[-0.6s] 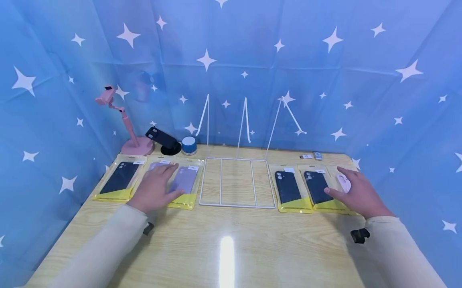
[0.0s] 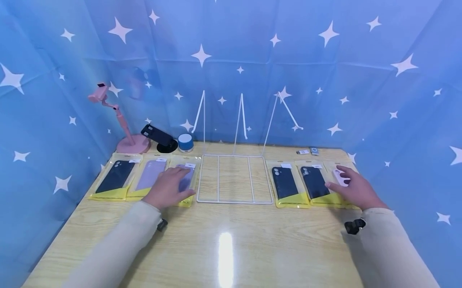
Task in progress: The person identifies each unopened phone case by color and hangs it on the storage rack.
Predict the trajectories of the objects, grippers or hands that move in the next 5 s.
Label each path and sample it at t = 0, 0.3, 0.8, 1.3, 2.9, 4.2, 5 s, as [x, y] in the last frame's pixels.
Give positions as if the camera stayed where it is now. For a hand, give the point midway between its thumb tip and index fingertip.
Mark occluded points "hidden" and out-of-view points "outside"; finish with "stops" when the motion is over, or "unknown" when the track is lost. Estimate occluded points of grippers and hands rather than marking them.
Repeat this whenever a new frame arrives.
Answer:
pink phone case in yellow pouch: [342, 182] [342, 182] [342, 182] [342, 182] [350, 185] [333, 157] [320, 163]
left hand: [198, 180] [201, 182] [205, 184] [207, 189] stops
right hand: [337, 174] [337, 176] [336, 178] [350, 177] [364, 183] [349, 161] [336, 165]

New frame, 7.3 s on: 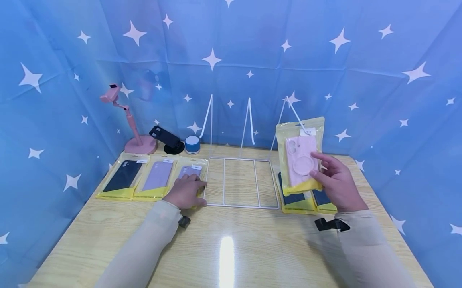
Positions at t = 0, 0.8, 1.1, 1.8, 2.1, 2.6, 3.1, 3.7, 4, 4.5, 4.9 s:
pink phone case in yellow pouch: [301, 158] [295, 148] [294, 145] [290, 136] [289, 134] [287, 130] [287, 129] [280, 124] stops
right hand: [317, 161] [309, 151] [307, 148] [304, 139] [302, 137] [299, 135] [298, 136] [309, 144] [321, 152] [332, 166] [332, 174]

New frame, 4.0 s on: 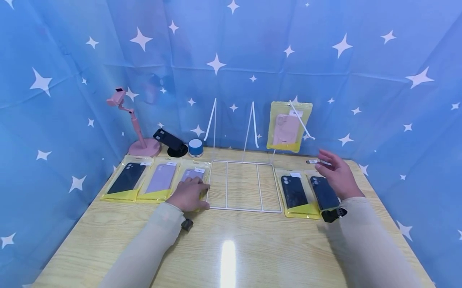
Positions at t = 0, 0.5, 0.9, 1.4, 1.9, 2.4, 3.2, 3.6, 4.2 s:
black phone case in yellow pouch: [325, 194] [325, 194] [325, 194] [325, 194] [325, 194] [325, 194] [329, 198] [329, 195] [334, 189]
right hand: [324, 155] [335, 170] [336, 178] [336, 187] [336, 190] [335, 194] [336, 192] [339, 186] [345, 182]

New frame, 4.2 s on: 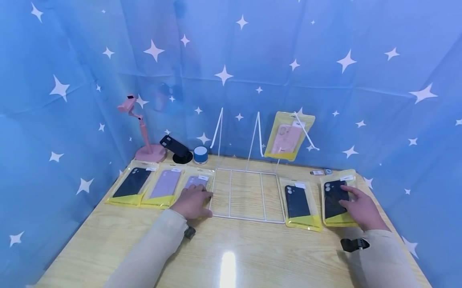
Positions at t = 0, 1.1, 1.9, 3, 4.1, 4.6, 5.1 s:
black phone case in yellow pouch: [338, 199] [308, 191] [281, 191] [271, 189] [264, 181] [262, 172] [259, 164]
right hand: [349, 193] [320, 188] [296, 191] [286, 191] [278, 182] [274, 173] [271, 165]

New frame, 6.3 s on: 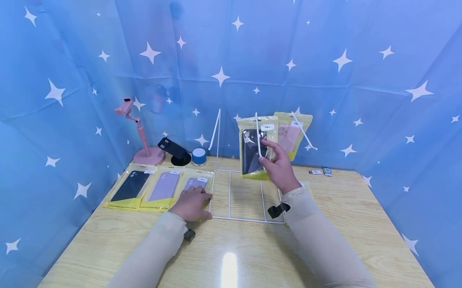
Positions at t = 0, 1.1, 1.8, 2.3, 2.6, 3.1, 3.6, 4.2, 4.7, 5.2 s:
black phone case in yellow pouch: [256, 149] [254, 144] [252, 138] stops
black phone case in yellow pouch: [297, 204] [297, 204] [297, 204] [297, 204] [297, 204] [297, 204] [299, 204] [300, 203] [304, 197] [297, 191]
right hand: [266, 149] [268, 150] [291, 167] [307, 183] [308, 192] [308, 198] [307, 199] [310, 195] [316, 190] [309, 186]

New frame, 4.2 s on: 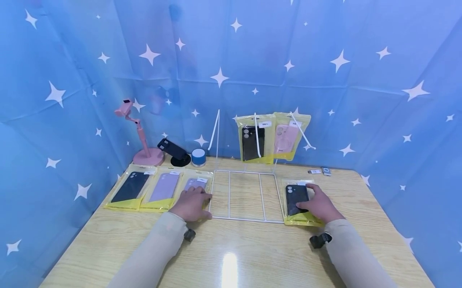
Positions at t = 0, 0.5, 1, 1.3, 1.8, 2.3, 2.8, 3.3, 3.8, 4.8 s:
black phone case in yellow pouch: [299, 202] [302, 196] [296, 190] [287, 188] [281, 187] [273, 187] [269, 187] [266, 184] [263, 178] [257, 164]
right hand: [309, 194] [315, 189] [308, 186] [301, 186] [295, 188] [290, 191] [287, 193] [285, 189] [280, 182] [270, 166]

